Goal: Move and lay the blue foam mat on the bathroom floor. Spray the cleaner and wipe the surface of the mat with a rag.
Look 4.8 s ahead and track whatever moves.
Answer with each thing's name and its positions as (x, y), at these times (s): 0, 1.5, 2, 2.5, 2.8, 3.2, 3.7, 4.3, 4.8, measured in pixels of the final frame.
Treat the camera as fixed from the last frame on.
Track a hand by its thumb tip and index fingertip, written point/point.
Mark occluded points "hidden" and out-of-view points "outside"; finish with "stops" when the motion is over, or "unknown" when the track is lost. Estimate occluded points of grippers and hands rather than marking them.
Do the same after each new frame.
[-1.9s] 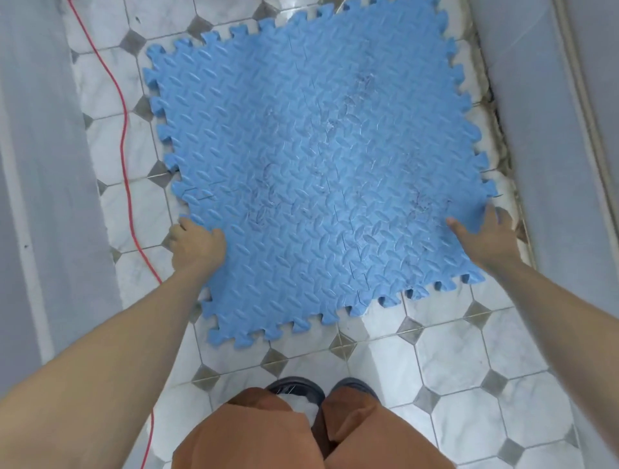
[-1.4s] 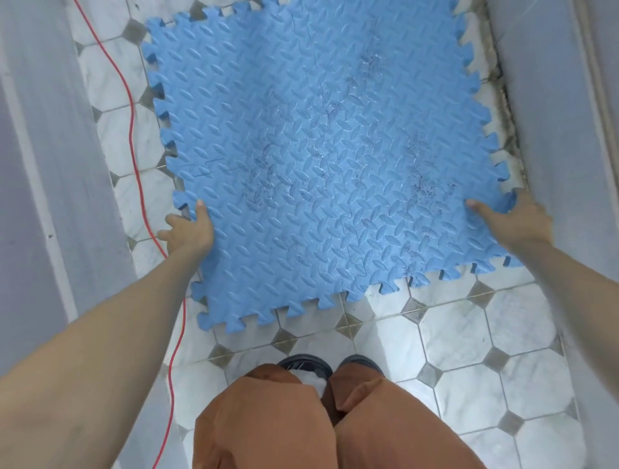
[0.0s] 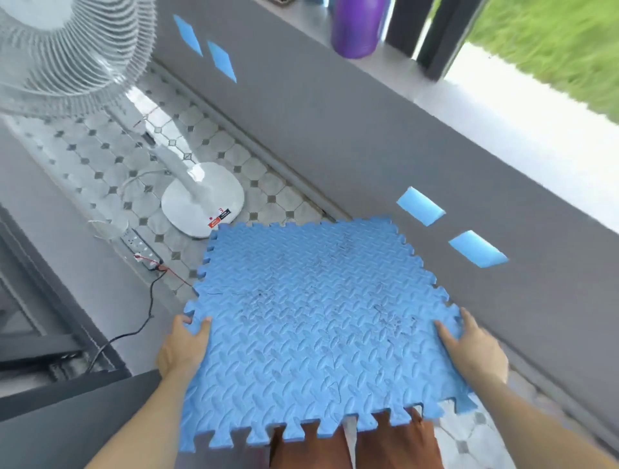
blue foam mat: (317, 305) outside outside outside outside outside outside stops
left hand: (208, 317)/(192, 325) outside outside (554, 462)/(573, 444) (538, 448)/(564, 440) (534, 443)/(556, 445) outside outside outside
right hand: (440, 320)/(464, 310) outside outside outside outside outside outside outside unknown

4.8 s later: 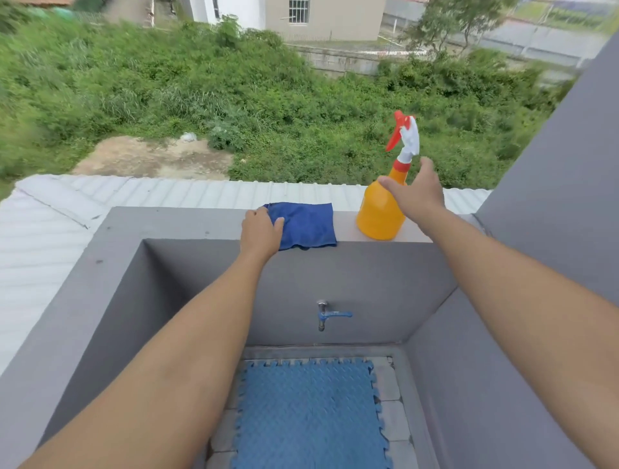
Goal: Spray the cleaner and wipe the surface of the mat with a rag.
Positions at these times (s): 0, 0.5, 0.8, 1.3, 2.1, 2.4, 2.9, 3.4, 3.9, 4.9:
dark blue rag: (304, 225) (303, 225) (303, 230) (259, 372) outside outside (239, 440) (233, 451) (256, 455) (248, 449)
orange spray bottle: (384, 205) (389, 204) (395, 226) (386, 447) outside outside outside outside outside outside
left hand: (279, 218)/(264, 213) (286, 227)/(269, 222) (283, 232)/(281, 230) (259, 369)/(255, 361) outside outside (232, 429)/(231, 430) (230, 441)/(227, 434) (249, 449)/(254, 442) (241, 438)/(243, 434)
right hand: (382, 174)/(422, 156) (392, 173)/(408, 162) (401, 190)/(413, 198) (384, 390)/(385, 367) outside outside (303, 468)/outside (295, 461)/outside (335, 467)/outside outside

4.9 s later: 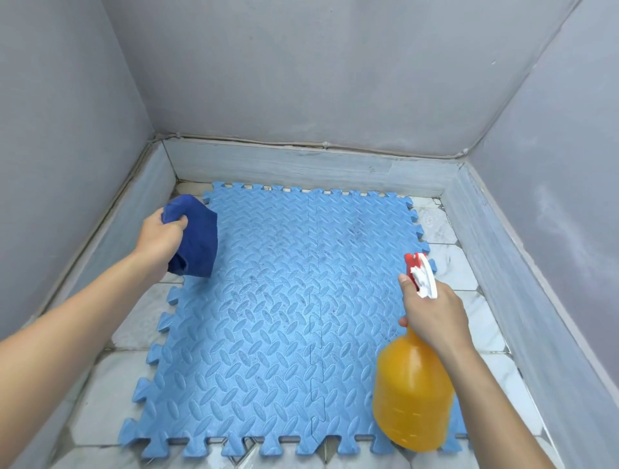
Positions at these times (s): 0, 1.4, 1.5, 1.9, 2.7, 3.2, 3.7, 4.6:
dark blue rag: (193, 236) (247, 247) (262, 251) (277, 264) (291, 273) (276, 259) (233, 267) (299, 227)
orange spray bottle: (414, 385) outside outside outside outside outside stops
left hand: (182, 217)/(188, 213) (243, 235)/(242, 228) (257, 240)/(259, 235) (276, 253)/(277, 250) (293, 264)/(292, 257) (268, 245)/(271, 238) (259, 277)/(251, 257) (315, 247)/(320, 227)
right hand: (404, 273)/(411, 299) (454, 454)/(466, 468) (467, 460)/outside (477, 439)/(485, 444) (608, 458)/outside (457, 412)/outside (331, 290)/(347, 266) (342, 286)/(352, 267)

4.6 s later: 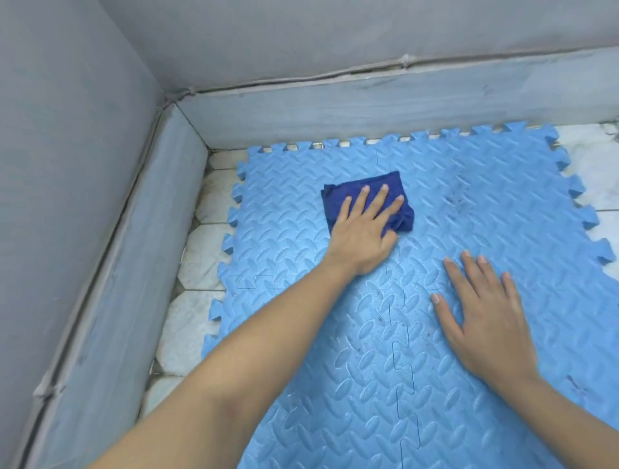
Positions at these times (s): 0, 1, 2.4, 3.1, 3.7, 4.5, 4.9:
dark blue rag: (368, 203) (332, 314) (207, 350) (370, 214) (416, 185) (518, 199) (405, 234)
left hand: (392, 233)/(399, 200) (349, 367)/(363, 317) (258, 349)/(261, 304) (422, 191)/(366, 173) (443, 159)/(415, 146) (555, 208)/(571, 174) (445, 249)/(445, 212)
right hand: (441, 297)/(454, 263) (440, 296)/(453, 261) (504, 297)/(515, 267) (559, 300)/(572, 269) (557, 300)/(570, 270) (559, 293)/(563, 263) (549, 298)/(556, 266)

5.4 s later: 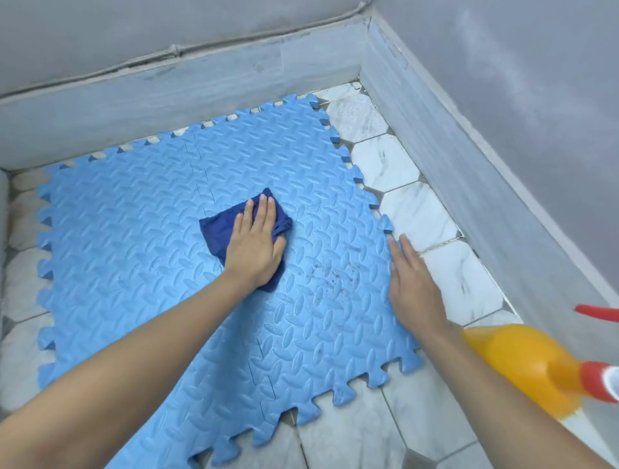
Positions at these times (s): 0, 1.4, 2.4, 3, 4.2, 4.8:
dark blue rag: (245, 237) (292, 240) (91, 382) (60, 355) (236, 237) (140, 220)
left hand: (280, 235)/(267, 202) (319, 235)/(319, 204) (148, 360)/(145, 316) (112, 325)/(95, 291) (278, 250)/(279, 213) (181, 213)/(169, 192)
right hand: (399, 269)/(392, 239) (409, 266)/(404, 247) (413, 272)/(403, 242) (408, 278)/(398, 245) (340, 238)/(335, 217) (316, 220)/(325, 206)

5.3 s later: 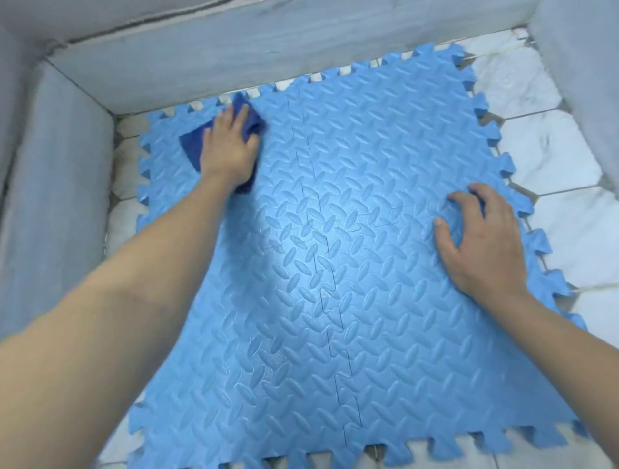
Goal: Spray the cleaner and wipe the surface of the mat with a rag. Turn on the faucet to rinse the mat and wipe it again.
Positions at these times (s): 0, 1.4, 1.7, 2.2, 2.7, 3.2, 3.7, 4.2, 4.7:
dark blue rag: (222, 140) (186, 329) (207, 324) outside stops
left hand: (252, 136)/(242, 110) (260, 275)/(251, 230) (284, 286)/(276, 242) (172, 57)/(180, 4) unknown
right hand: (442, 219)/(456, 197) (439, 294)/(451, 250) (437, 295)/(451, 249) outside unknown

